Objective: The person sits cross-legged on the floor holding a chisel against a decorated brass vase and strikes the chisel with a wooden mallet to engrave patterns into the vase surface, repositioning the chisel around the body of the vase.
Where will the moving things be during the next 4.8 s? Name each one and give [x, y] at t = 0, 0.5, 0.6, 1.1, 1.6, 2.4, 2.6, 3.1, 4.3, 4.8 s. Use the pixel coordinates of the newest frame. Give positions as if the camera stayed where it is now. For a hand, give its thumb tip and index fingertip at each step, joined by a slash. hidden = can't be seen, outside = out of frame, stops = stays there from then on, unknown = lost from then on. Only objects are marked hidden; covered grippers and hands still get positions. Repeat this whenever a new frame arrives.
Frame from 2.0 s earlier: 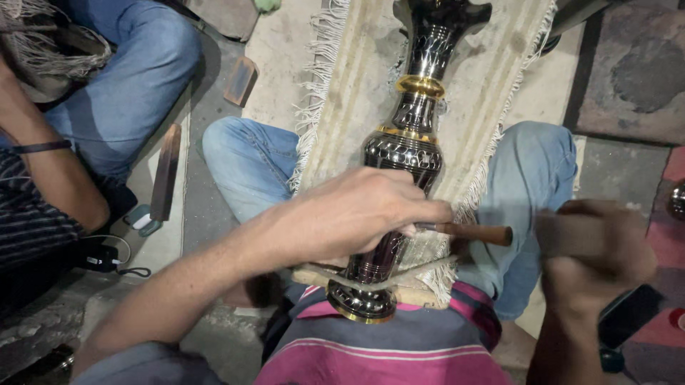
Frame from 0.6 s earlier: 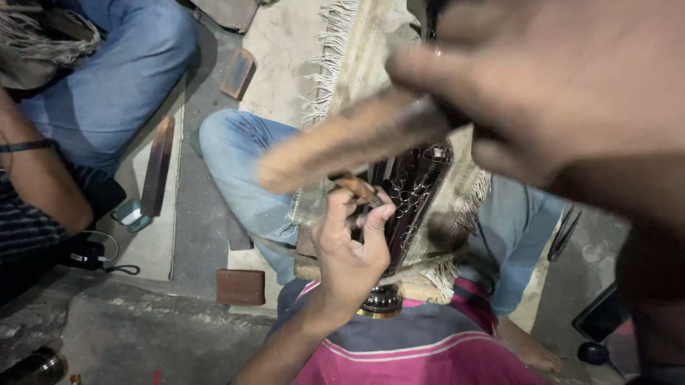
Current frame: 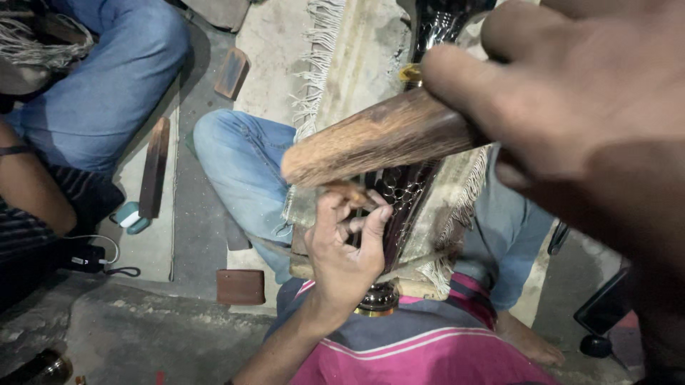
wooden mallet stick: [412, 128] [363, 103] [421, 122] [478, 70] [539, 141] [554, 214] [535, 166] [405, 65] [435, 150] [493, 136]
wooden-handled chisel: [359, 198] [361, 197] [356, 198] [375, 190] [426, 190] [424, 189] [366, 198] [356, 197] [375, 219] [404, 199]
left hand: [382, 206]/[362, 200] [380, 206]/[359, 194] [380, 206]/[355, 198] [383, 206]/[378, 193] [404, 214]/[414, 184] [410, 209]/[436, 179] [377, 217]/[375, 203] [373, 210]/[364, 203] [389, 222]/[373, 219] [394, 219]/[395, 203]
right hand: [499, 117]/[467, 70] [524, 120]/[482, 58] [524, 121]/[475, 60] [548, 133]/[500, 74] [547, 173]/[565, 129] [513, 224]/[540, 217] [516, 192]/[536, 181] [485, 148]/[457, 66] [502, 187]/[472, 93] [558, 166]/[540, 108]

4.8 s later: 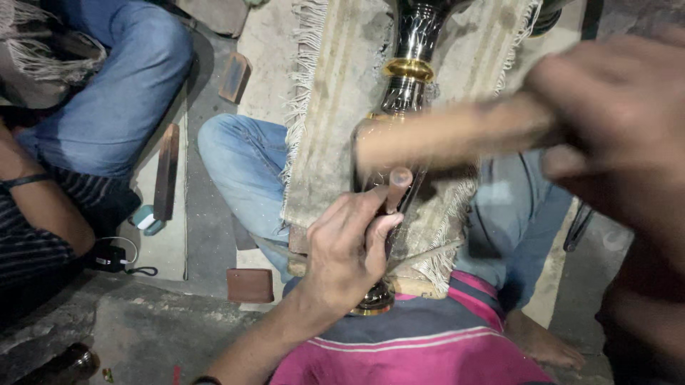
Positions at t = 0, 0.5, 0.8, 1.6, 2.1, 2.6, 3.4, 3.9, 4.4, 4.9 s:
wooden mallet stick: [487, 126] [614, 209] [535, 250] [426, 139] [370, 177] [398, 159] [576, 132] [557, 192] [599, 258] [533, 199]
wooden-handled chisel: [395, 195] [453, 220] [458, 239] [364, 209] [362, 217] [360, 218] [396, 211] [435, 213] [458, 241] [387, 204]
left hand: [386, 215]/[385, 199] [394, 240]/[443, 212] [401, 233]/[453, 224] [376, 221]/[369, 210] [372, 225]/[369, 219] [379, 228]/[365, 224] [387, 236]/[396, 210] [392, 243]/[424, 208] [402, 244]/[442, 231] [384, 227]/[387, 195]
right hand: [557, 155]/[534, 95] [525, 206]/[560, 198] [516, 231]/[555, 233] [486, 159]/[483, 121] [400, 173]/[389, 113] [479, 178]/[498, 119] [537, 181]/[520, 127] [522, 196]/[548, 176] [522, 229]/[560, 227] [503, 218]/[529, 212]

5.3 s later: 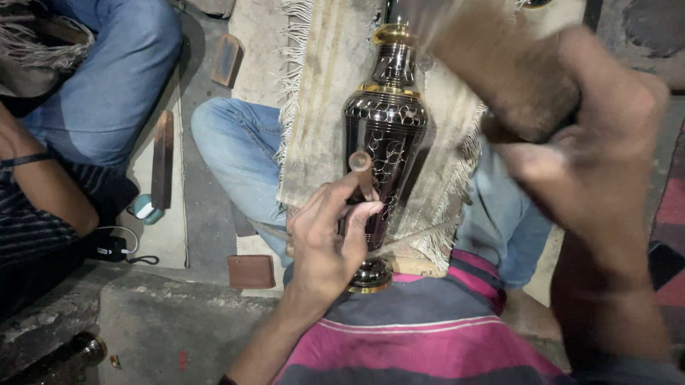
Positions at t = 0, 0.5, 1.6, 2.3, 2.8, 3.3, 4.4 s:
wooden mallet stick: [508, 70] [410, 141] [579, 112] [578, 246] [565, 162] [518, 70] [487, 122]
wooden-handled chisel: [366, 184] [352, 199] [408, 183] [446, 231] [376, 189] [378, 181] [384, 192]
left hand: [371, 204]/[364, 177] [370, 206]/[354, 190] [383, 216]/[393, 179] [397, 225]/[436, 218] [368, 213]/[368, 184] [371, 205]/[366, 180] [376, 213]/[370, 187]
right hand: [495, 129]/[520, 89] [498, 179]/[492, 105] [504, 125]/[553, 88] [507, 204]/[537, 207] [509, 187]/[541, 178] [429, 129]/[437, 35] [514, 150]/[527, 113]

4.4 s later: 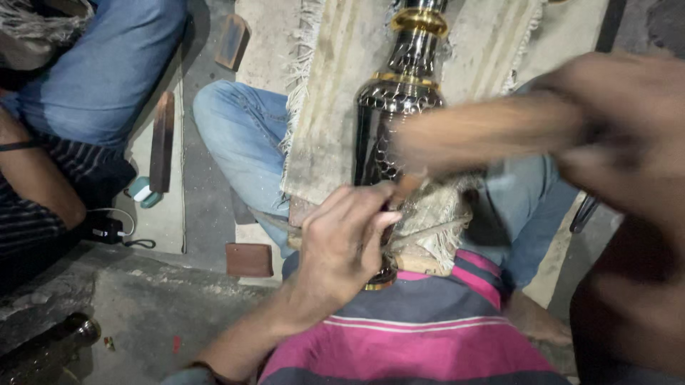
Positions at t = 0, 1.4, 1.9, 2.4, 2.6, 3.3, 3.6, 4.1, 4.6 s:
wooden mallet stick: [508, 128] [609, 255] [575, 190] [593, 121] [535, 125] [392, 140] [361, 155] [460, 116] [506, 141]
wooden-handled chisel: [401, 192] [460, 247] [412, 197] [410, 185] [410, 191] [359, 202] [344, 210] [374, 201] [406, 202]
left hand: [391, 214]/[388, 188] [416, 241]/[456, 226] [388, 220]/[400, 187] [389, 214]/[391, 181] [386, 215]/[391, 186] [368, 214]/[363, 205] [366, 220]/[351, 217] [374, 218]/[367, 198] [383, 226]/[389, 204]
right hand: [533, 158]/[550, 122] [530, 220]/[569, 220] [517, 205]/[555, 180] [525, 152]/[564, 98] [552, 177]/[528, 97] [486, 171]/[475, 108] [458, 145]/[451, 110] [519, 166]/[496, 91] [539, 176]/[521, 130]

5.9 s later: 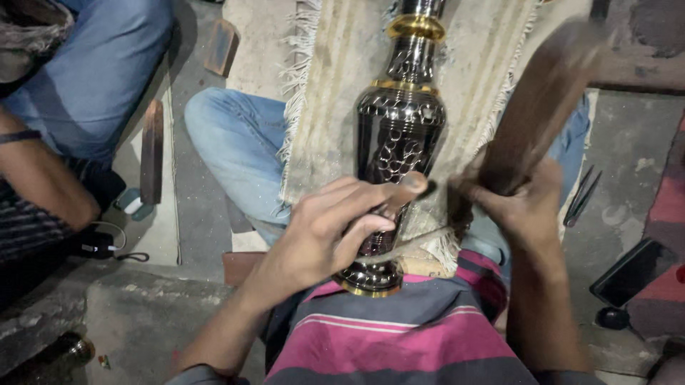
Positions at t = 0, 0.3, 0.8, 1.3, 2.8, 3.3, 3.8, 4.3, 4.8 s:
wooden mallet stick: [535, 112] [590, 128] [614, 156] [438, 138] [518, 113] [518, 119] [528, 94] [562, 82] [627, 44]
wooden-handled chisel: [398, 199] [418, 201] [421, 211] [375, 199] hidden hidden [260, 184] [381, 190] [395, 188]
left hand: [385, 227]/[396, 191] [391, 226]/[407, 191] [389, 231]/[409, 203] [369, 219]/[369, 205] outside unknown
right hand: [465, 190]/[485, 170] [536, 169]/[554, 152] [514, 170]/[544, 136] [518, 170]/[503, 120] [547, 147]/[548, 93] [546, 147]/[547, 103] [522, 147]/[546, 94] [525, 136]/[569, 96] [575, 150]/[563, 84]

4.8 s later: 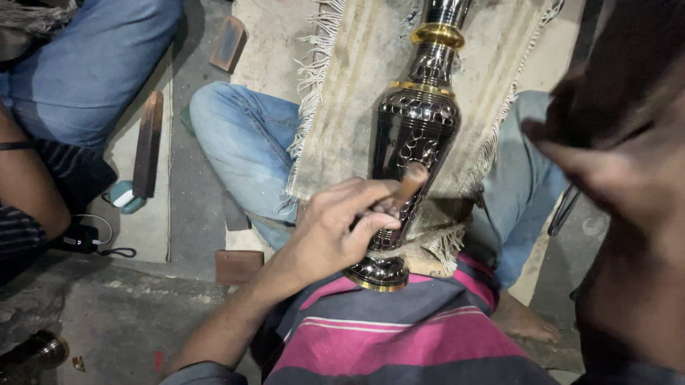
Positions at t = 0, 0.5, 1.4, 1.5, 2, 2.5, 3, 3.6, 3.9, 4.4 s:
wooden mallet stick: [610, 75] [568, 179] [625, 151] [581, 153] [477, 128] [399, 123] [509, 118] [613, 120] [566, 146] [623, 137]
wooden-handled chisel: [402, 192] [426, 215] [425, 214] [424, 215] [389, 193] [350, 189] [396, 197] [418, 225] [409, 200] [408, 215]
left hand: [391, 221]/[393, 190] [396, 234]/[417, 210] [393, 223]/[409, 205] [393, 224]/[407, 208] [380, 216]/[385, 196] [374, 213]/[366, 193] [387, 222]/[390, 195] [383, 226]/[403, 215] [385, 216]/[405, 191] [380, 219]/[401, 206]
right hand: [563, 164]/[555, 106] [547, 177]/[581, 172] [567, 184]/[592, 158] [559, 185]/[583, 155] [544, 173]/[530, 118] [471, 144]/[443, 83] [528, 164]/[528, 89] [566, 193]/[563, 123] [550, 184]/[559, 126] [546, 159]/[571, 127]

